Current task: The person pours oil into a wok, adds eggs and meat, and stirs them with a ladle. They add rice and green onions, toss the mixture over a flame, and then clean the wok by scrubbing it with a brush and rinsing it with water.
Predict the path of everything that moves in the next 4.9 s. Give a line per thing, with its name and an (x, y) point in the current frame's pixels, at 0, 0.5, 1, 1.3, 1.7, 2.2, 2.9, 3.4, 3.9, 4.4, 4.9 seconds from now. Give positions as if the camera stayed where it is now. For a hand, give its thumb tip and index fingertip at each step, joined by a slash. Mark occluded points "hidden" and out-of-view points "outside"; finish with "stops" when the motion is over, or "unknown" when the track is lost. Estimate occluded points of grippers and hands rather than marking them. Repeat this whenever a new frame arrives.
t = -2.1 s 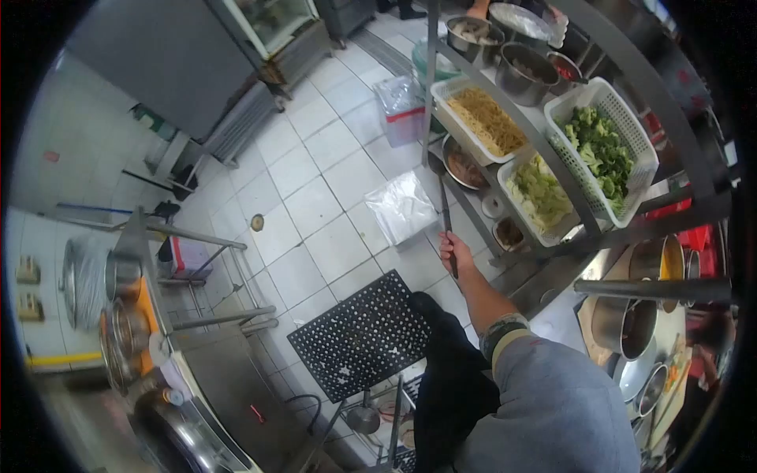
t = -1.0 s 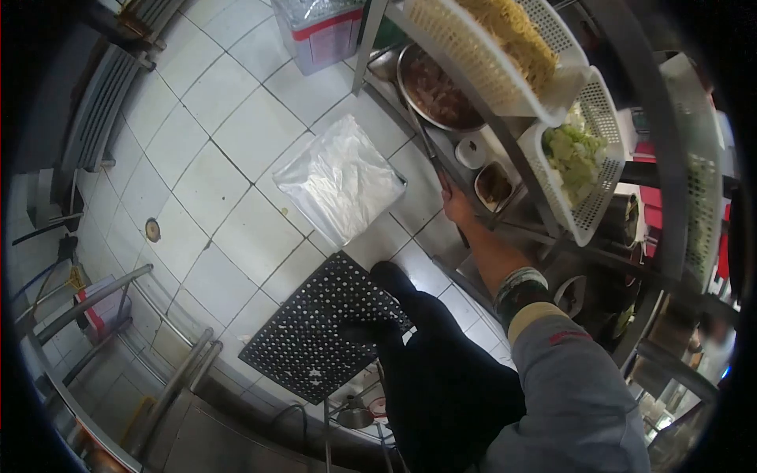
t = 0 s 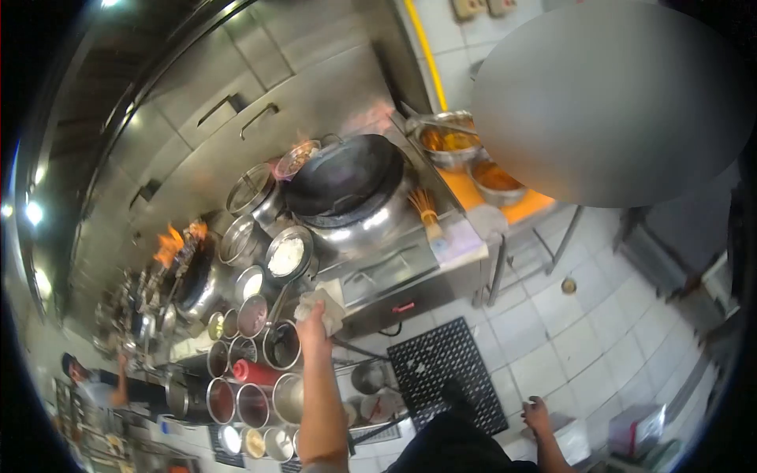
steel ladle with wooden handle: (447, 127) (447, 127) (447, 127) (452, 112) (458, 114) (439, 107) (371, 134) (373, 121) (444, 115) (389, 127) hidden
grey folded cloth: (321, 309) (324, 291) stops
left hand: (322, 297)/(320, 293) (334, 277)/(309, 277) (357, 207)/(344, 201) (358, 212)/(347, 208) (409, 292)/(407, 287) (432, 313)/(420, 304) (437, 311)/(423, 302) (438, 314)/(422, 302) (432, 310)/(420, 301) (418, 334)/(396, 332) (436, 420)/(435, 425)
right hand: (523, 401)/(529, 397) (491, 257)/(486, 248) (490, 133)/(480, 120) (473, 131)/(474, 126) (479, 137)/(479, 127) (465, 119)/(464, 117) (387, 140)/(388, 139) (406, 119)/(394, 126) (490, 135)/(472, 117) (425, 147)/(412, 127) (435, 198)/(428, 199)

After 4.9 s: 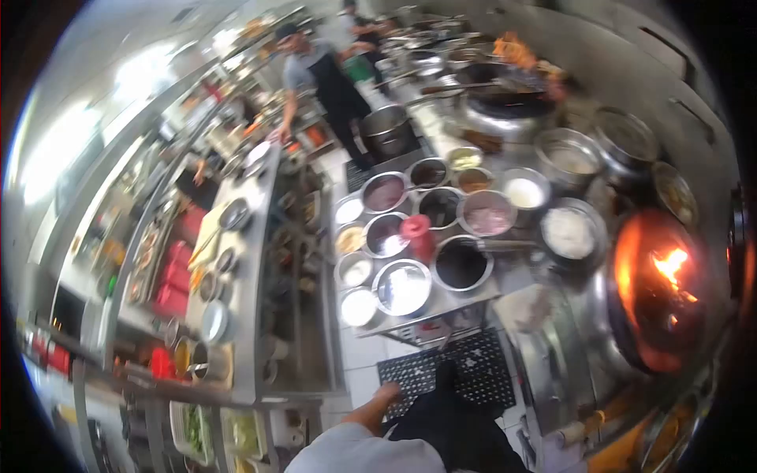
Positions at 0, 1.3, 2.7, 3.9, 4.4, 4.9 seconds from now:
steel ladle with wooden handle: hidden (671, 346) hidden (340, 207) (286, 197) (219, 257)
small steel bowl for diced meat: hidden hidden hidden (215, 261) (222, 258) (208, 302)
steel bowl for green onions: hidden hidden hidden (219, 265) (229, 261) (216, 300)
left hand: (398, 395)/(395, 392) (449, 403)/(449, 395) (488, 395)/(487, 390) (232, 326)/(234, 324) (227, 261)/(236, 270) (219, 318)/(219, 320)
right hand: (603, 444)/(609, 429) (660, 373)/(663, 364) unknown

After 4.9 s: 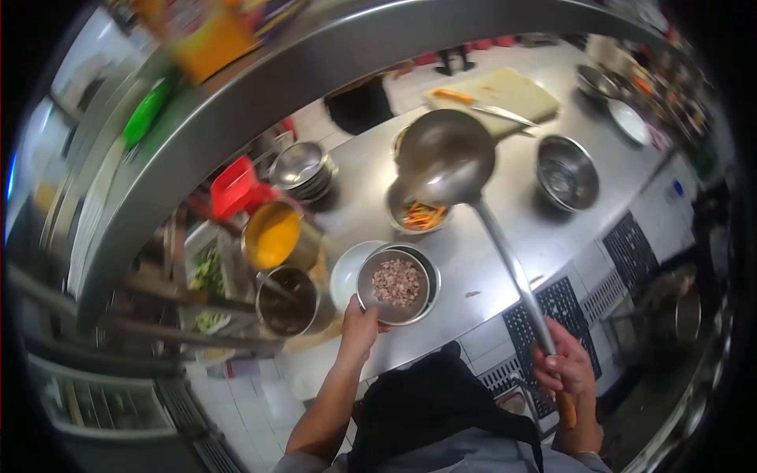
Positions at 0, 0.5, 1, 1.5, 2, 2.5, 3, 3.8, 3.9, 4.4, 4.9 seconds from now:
steel ladle with wooden handle: (497, 242) (319, 258) (299, 257) (283, 260) (251, 296) (328, 442) hidden hidden hidden hidden hidden
small steel bowl for diced meat: (394, 285) (363, 300) (369, 322) (287, 360) (260, 302) (295, 253) hidden hidden hidden hidden hidden
steel bowl for green onions: (408, 276) (364, 289) stops
left hand: (379, 298)/(377, 288) (356, 304)/(343, 297) (358, 329)/(353, 333) (289, 371)/(288, 376) (271, 313)/(267, 319) (298, 260)/(293, 259) outside unknown
right hand: (552, 353)/(538, 311) (345, 278)/(334, 251) (316, 270)/(320, 265) (306, 259)/(307, 263) (264, 295)/(251, 302) outside/(340, 459) unknown

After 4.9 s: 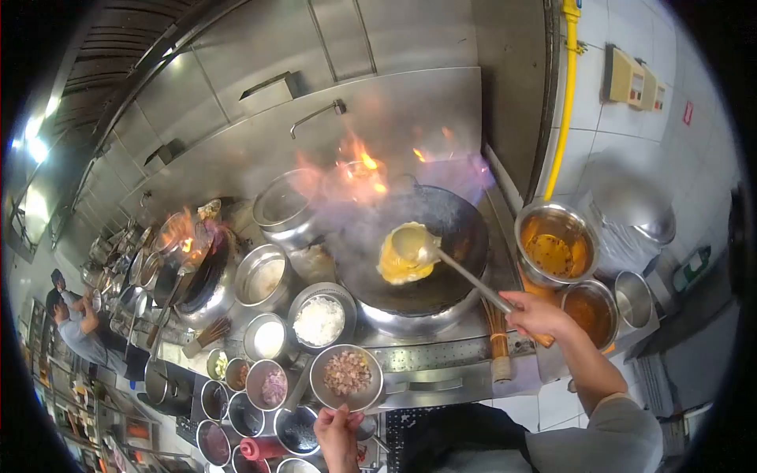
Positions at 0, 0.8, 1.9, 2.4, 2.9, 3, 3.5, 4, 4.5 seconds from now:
steel ladle with wooden handle: (467, 278) (468, 270) (465, 256) (466, 275) (461, 271) (464, 268) (459, 273) (469, 272) (475, 275)
small steel bowl for diced meat: (347, 377) (356, 312) (207, 471) outside hidden hidden hidden hidden hidden
left hand: (342, 401)/(340, 408) (344, 335)/(343, 342) (242, 468)/(243, 467) outside outside outside (442, 412)/(428, 397) (446, 419)/(432, 407) outside
right hand: (508, 314)/(496, 296) (498, 301)/(490, 275) (523, 280)/(506, 261) (506, 314)/(491, 292) (484, 310)/(470, 297) (478, 292)/(463, 275) (516, 301)/(499, 277) (521, 317)/(502, 287) (415, 413)/(409, 381)

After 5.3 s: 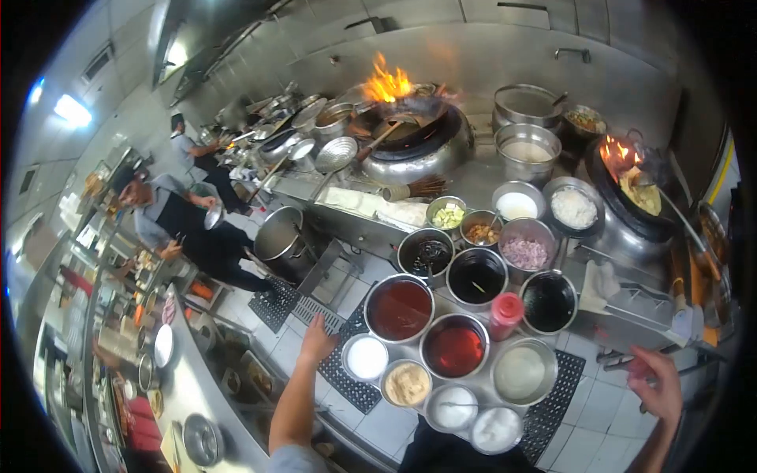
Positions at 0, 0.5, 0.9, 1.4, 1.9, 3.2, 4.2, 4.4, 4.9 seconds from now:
steel ladle with wooden handle: (679, 220) (679, 220) (679, 220) (679, 220) (679, 220) (681, 208) (678, 224) (685, 220) (705, 220)
steel bowl for rice: (574, 208) (574, 208) (574, 208) (574, 208) (574, 208) (574, 208) (535, 233) (545, 227) (620, 160)
large black wok: (633, 187) (633, 187) (633, 187) (633, 187) (633, 187) (639, 201) (640, 194) stops
left hand: (336, 332)/(320, 310) (395, 268)/(399, 248) (402, 273)/(407, 254) (342, 262)/(346, 237) outside/(621, 450) (664, 256)/(661, 252) (533, 248)/(529, 251) (546, 237)/(544, 236) (622, 151)/(619, 154)
right hand: (633, 380)/(638, 346) outside outside outside (613, 458)/(615, 449) (702, 228)/(696, 213) (688, 243)/(686, 222) (695, 243)/(693, 225) (719, 256)/(714, 238)

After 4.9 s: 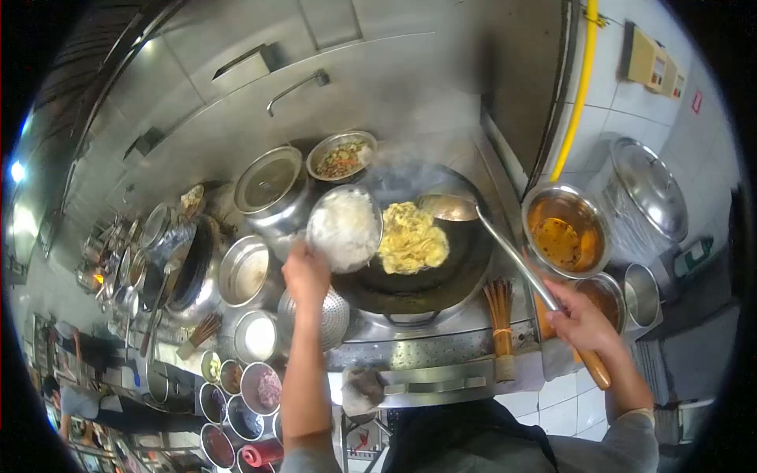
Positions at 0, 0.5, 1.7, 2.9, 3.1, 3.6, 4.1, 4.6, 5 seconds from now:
steel ladle with wooden handle: (515, 260) (519, 267) hidden (419, 186) (427, 159) (466, 114) (423, 197) hidden hidden
steel bowl for green onions: outside outside outside outside (302, 332) (355, 225) (106, 419) hidden hidden
steel bowl for rice: (345, 228) (383, 205) outside hidden hidden hidden hidden hidden hidden
left hand: (314, 246)/(310, 252) (374, 233)/(371, 238) outside outside (295, 350)/(293, 355) (340, 254)/(332, 243) (133, 444)/(135, 444) outside outside
right hand: (550, 316)/(541, 280) (557, 312)/(548, 284) (474, 257)/(466, 264) (405, 84)/(419, 109) (399, 55)/(415, 77) outside (395, 139)/(392, 123) (463, 142)/(474, 169) (438, 152)/(430, 140)

